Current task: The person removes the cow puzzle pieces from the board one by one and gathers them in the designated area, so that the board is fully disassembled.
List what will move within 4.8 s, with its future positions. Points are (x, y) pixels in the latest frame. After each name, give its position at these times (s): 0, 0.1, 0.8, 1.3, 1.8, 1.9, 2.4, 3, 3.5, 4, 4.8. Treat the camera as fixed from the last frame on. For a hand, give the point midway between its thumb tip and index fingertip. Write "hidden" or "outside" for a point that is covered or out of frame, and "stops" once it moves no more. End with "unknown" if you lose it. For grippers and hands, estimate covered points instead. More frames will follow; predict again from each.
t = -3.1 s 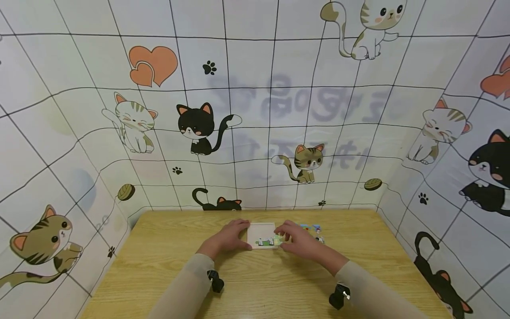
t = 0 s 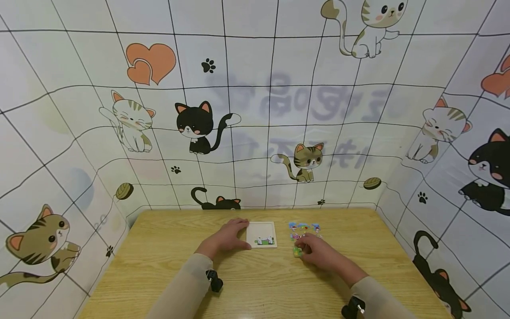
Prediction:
right hand: (301, 252) (300, 252) (301, 253) (298, 250) (285, 244) (281, 243) (267, 241) (263, 242) stops

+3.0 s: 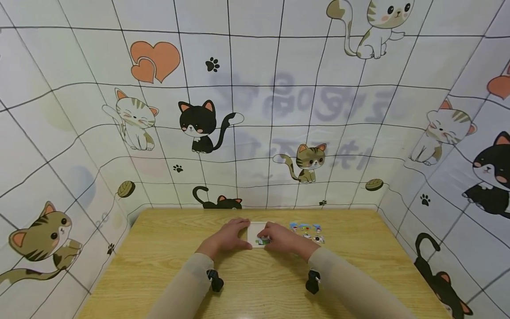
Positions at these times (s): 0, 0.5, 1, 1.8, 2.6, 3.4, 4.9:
green and white puzzle piece: (262, 241) (262, 240) (262, 240) (263, 240) (264, 239) (274, 240) (305, 239)
right hand: (265, 242) (264, 243) (264, 243) (264, 243) (266, 242) (280, 239) (307, 240)

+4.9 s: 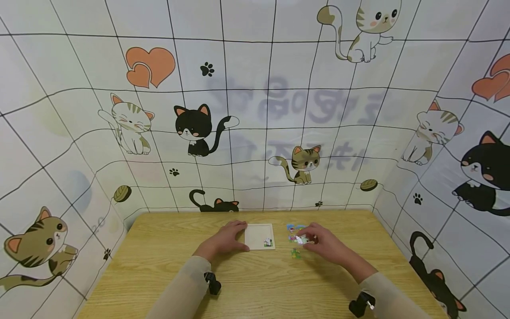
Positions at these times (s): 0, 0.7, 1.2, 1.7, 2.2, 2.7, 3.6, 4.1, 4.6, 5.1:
green and white puzzle piece: (301, 240) (308, 243) (307, 252) stops
right hand: (303, 241) (309, 244) (309, 253) (308, 255) (310, 256) (311, 256) (291, 241) (271, 240) (267, 243) (267, 244)

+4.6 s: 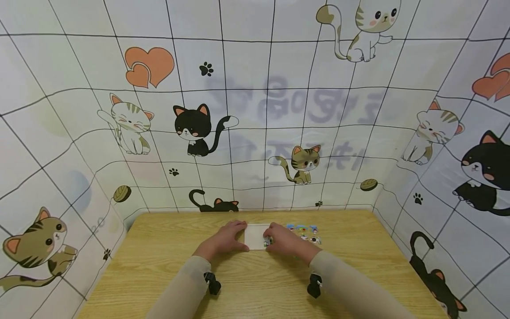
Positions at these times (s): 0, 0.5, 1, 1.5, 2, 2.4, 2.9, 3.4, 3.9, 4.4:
white puzzle piece with dark markings: (268, 242) (268, 242) (267, 242) (268, 241) (268, 241) (268, 241) (269, 240) (273, 239) (283, 239) (295, 239)
right hand: (267, 243) (267, 244) (268, 246) (268, 245) (269, 246) (270, 245) (270, 243) (274, 241) (284, 240) (296, 241)

